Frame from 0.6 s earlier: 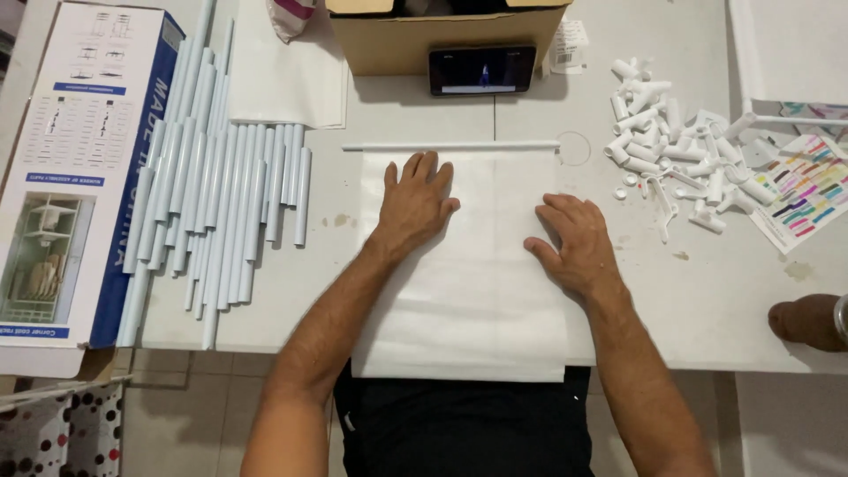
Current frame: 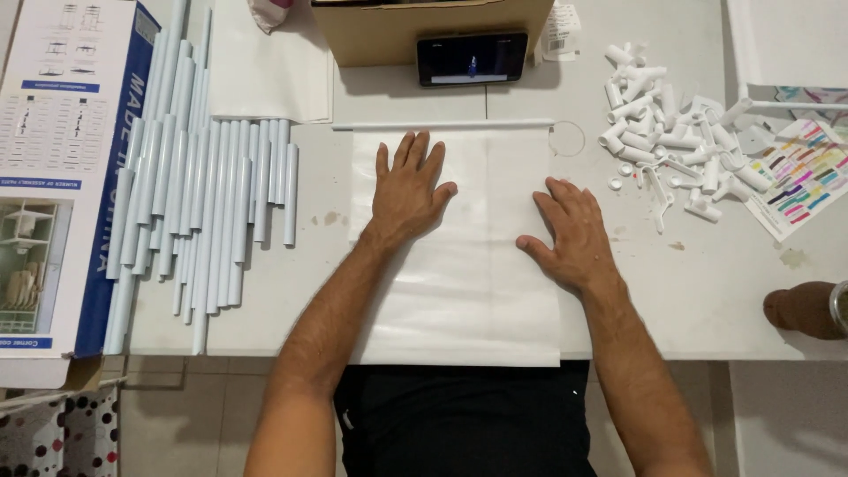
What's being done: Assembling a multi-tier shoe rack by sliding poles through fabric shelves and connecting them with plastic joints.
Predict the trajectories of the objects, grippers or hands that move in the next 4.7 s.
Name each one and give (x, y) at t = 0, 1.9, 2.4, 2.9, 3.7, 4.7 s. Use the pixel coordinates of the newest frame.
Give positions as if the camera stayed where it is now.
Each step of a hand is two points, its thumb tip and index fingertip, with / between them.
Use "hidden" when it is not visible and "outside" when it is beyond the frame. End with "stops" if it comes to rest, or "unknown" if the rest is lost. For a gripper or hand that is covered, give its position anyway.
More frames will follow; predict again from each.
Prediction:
left hand: (457, 180)/(441, 149) (465, 183)/(450, 149) (464, 190)/(452, 151) (457, 188)/(447, 159) stops

